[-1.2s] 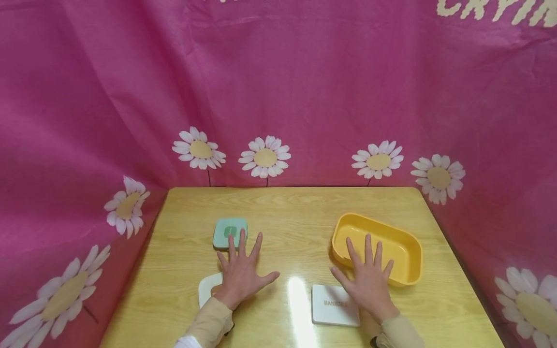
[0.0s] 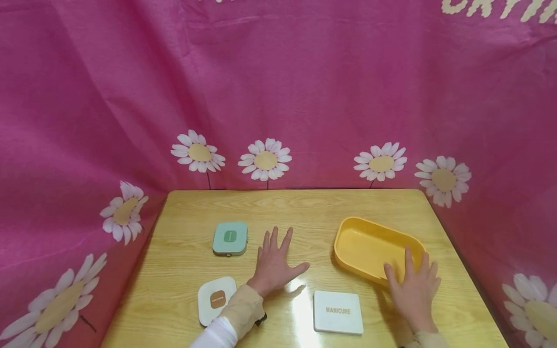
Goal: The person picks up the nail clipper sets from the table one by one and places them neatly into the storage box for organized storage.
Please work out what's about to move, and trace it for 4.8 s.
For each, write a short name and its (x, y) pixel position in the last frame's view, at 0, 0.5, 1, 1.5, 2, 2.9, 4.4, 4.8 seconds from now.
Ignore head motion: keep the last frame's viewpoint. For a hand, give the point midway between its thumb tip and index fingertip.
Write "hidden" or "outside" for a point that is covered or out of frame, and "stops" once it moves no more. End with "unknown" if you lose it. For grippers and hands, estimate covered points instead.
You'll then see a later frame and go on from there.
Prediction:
yellow plastic storage box: (379, 250) (379, 250) (379, 250) (379, 250) (379, 250) (381, 253) (361, 246) (354, 243)
left hand: (303, 242) (316, 236) (325, 234) (332, 233) (337, 236) (340, 237) (322, 235) (316, 234)
right hand: (396, 253) (420, 256) (423, 256) (423, 257) (424, 261) (425, 262) (404, 250) (395, 245)

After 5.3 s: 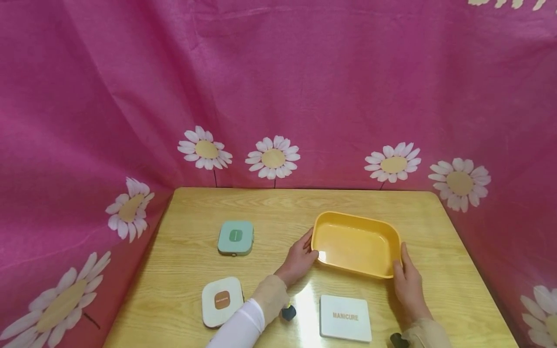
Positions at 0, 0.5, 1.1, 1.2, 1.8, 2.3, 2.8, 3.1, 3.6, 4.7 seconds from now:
yellow plastic storage box: (356, 245) (347, 242) (341, 239) (339, 238) (328, 235) (324, 234) (319, 231) (316, 230) (309, 226) (296, 220)
left hand: (317, 235) (310, 233) (304, 231) (302, 231) (293, 228) (289, 227) (285, 225) (282, 223) (277, 220) (265, 215)
right hand: (399, 246) (388, 243) (382, 238) (380, 237) (369, 231) (363, 230) (358, 229) (355, 225) (348, 221) (335, 213)

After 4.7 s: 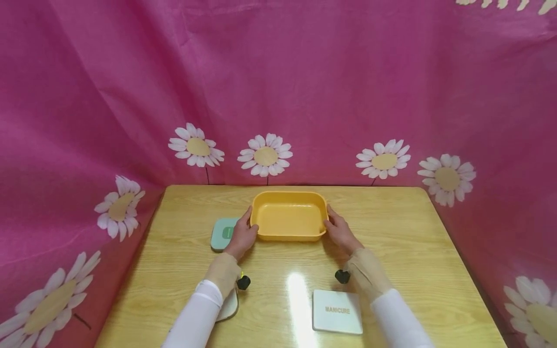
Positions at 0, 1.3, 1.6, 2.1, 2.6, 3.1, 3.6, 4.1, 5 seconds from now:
left hand: (258, 213) (248, 209) (246, 210) (237, 224) (231, 233) (230, 232) (234, 232) stops

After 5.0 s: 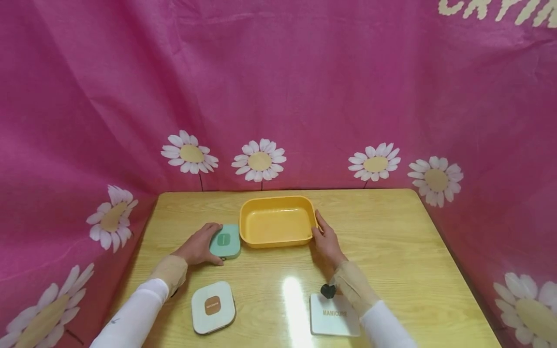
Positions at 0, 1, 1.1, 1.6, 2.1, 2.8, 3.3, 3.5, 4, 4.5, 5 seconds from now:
mint green square nail clipper case: (224, 241) (217, 229) (217, 228) (224, 223) (237, 219) (253, 220) (265, 218) (269, 217) (281, 218) (286, 218) (292, 220)
left hand: (230, 241) (223, 229) (222, 228) (230, 223) (242, 220) (257, 219) (268, 218) (272, 217) (283, 218) (288, 218) (295, 219)

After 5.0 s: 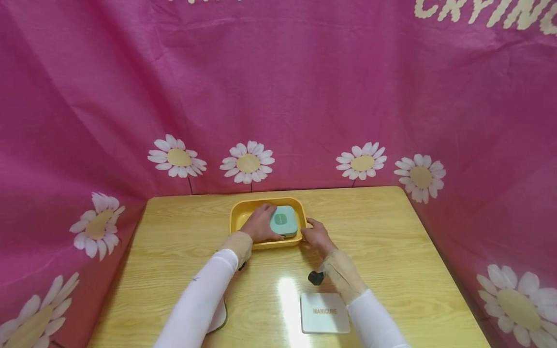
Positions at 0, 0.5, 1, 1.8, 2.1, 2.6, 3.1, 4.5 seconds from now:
left hand: (284, 220) (288, 221) (290, 222) (290, 222) (290, 222) (291, 221) (283, 216) (228, 252)

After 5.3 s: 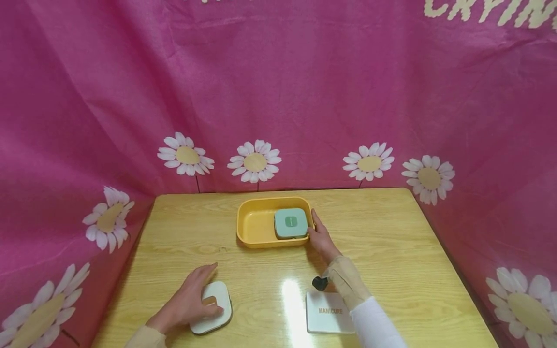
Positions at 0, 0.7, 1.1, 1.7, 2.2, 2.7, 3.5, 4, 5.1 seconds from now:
white square nail clipper case with brown label: (211, 307) (211, 307) (209, 305) (216, 301) (219, 280) (230, 262) (237, 243) (245, 231) (256, 215)
left hand: (227, 280) (231, 297) (231, 297) (233, 295) (234, 278) (241, 261) (245, 243) (250, 232) (266, 216)

